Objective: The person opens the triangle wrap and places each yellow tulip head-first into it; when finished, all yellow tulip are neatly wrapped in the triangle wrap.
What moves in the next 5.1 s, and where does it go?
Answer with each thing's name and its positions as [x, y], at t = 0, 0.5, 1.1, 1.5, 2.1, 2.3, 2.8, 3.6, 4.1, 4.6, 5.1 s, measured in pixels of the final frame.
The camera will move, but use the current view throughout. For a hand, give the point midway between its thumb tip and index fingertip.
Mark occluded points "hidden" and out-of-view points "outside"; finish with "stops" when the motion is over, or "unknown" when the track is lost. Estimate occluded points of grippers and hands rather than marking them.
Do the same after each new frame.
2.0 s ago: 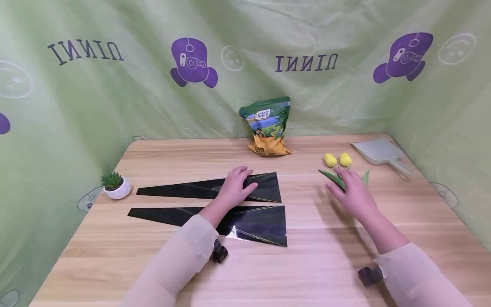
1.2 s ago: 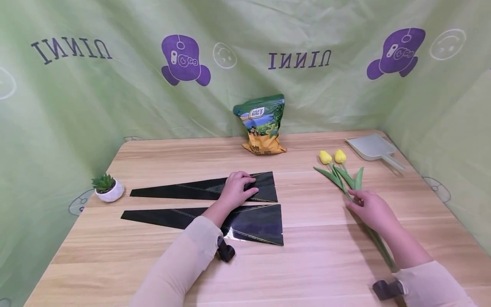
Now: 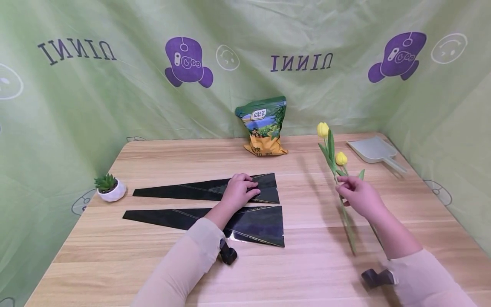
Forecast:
yellow tulip with green stem: [335, 172] [328, 156] [337, 151] [340, 154] [321, 162] [315, 165] [301, 172] [293, 175] [291, 175] [289, 178] [289, 179]
right hand: [339, 184] [325, 166] [328, 160] [330, 158] [312, 166] [304, 169] [288, 176] [277, 178] [276, 179] [296, 172] [317, 169]

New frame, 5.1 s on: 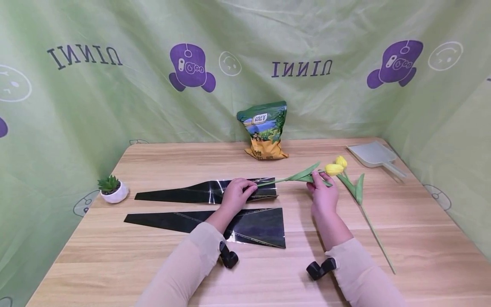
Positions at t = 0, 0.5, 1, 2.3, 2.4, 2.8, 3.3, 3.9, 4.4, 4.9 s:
yellow tulip with green stem: [288, 179] [286, 179] [275, 181] [265, 182] [265, 182] [264, 183] [253, 185] [240, 186] [228, 189] [225, 189]
right hand: [317, 172] [312, 173] [300, 175] [307, 174] [308, 174] [308, 176] [297, 182] [283, 183] [275, 184] [269, 184]

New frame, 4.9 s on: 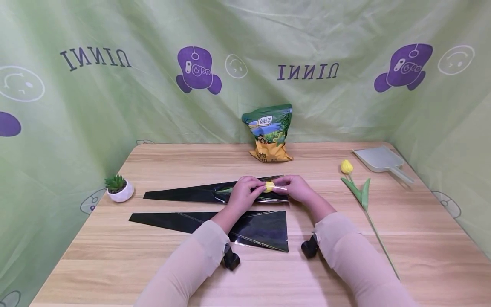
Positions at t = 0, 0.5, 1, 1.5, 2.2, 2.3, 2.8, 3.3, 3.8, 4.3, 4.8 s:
yellow tulip with green stem: [365, 208] [365, 208] [365, 208] [365, 208] [365, 208] [365, 208] [365, 208] [365, 208] [366, 208] [362, 193] [352, 189]
left hand: [266, 186] [266, 186] [266, 187] [261, 191] [267, 220] [267, 222] [267, 227] [267, 229] [267, 228] [267, 224] [267, 223]
right hand: [273, 186] [271, 186] [277, 185] [299, 182] [355, 198] [361, 201] [374, 213] [370, 216] [372, 215] [363, 206] [349, 199]

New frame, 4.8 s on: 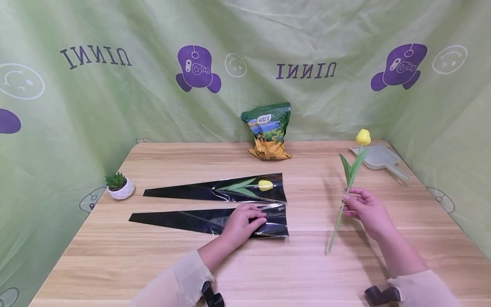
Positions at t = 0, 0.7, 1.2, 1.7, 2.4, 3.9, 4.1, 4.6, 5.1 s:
yellow tulip with green stem: [349, 186] [340, 188] [320, 198] [310, 204] [300, 207] [298, 206] [299, 207] [298, 207] [287, 211]
right hand: [347, 196] [333, 193] [312, 203] [300, 210] [291, 212] [325, 199] [334, 194] [334, 197] [323, 202]

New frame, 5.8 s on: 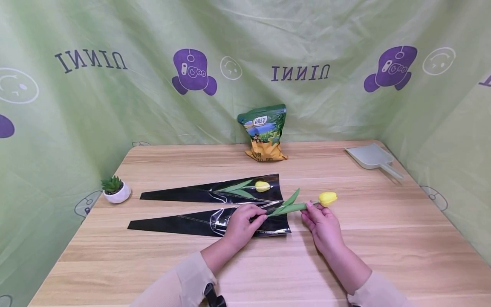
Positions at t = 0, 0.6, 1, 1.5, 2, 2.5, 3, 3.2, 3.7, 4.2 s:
yellow tulip with green stem: [273, 214] [274, 215] [274, 215] [272, 218] [260, 220] [251, 221] [239, 222] [233, 222] [227, 222] [225, 223]
right hand: [309, 204] [321, 199] [328, 199] [329, 208] [314, 213] [305, 217] [294, 219] [289, 221] [281, 221] [278, 222]

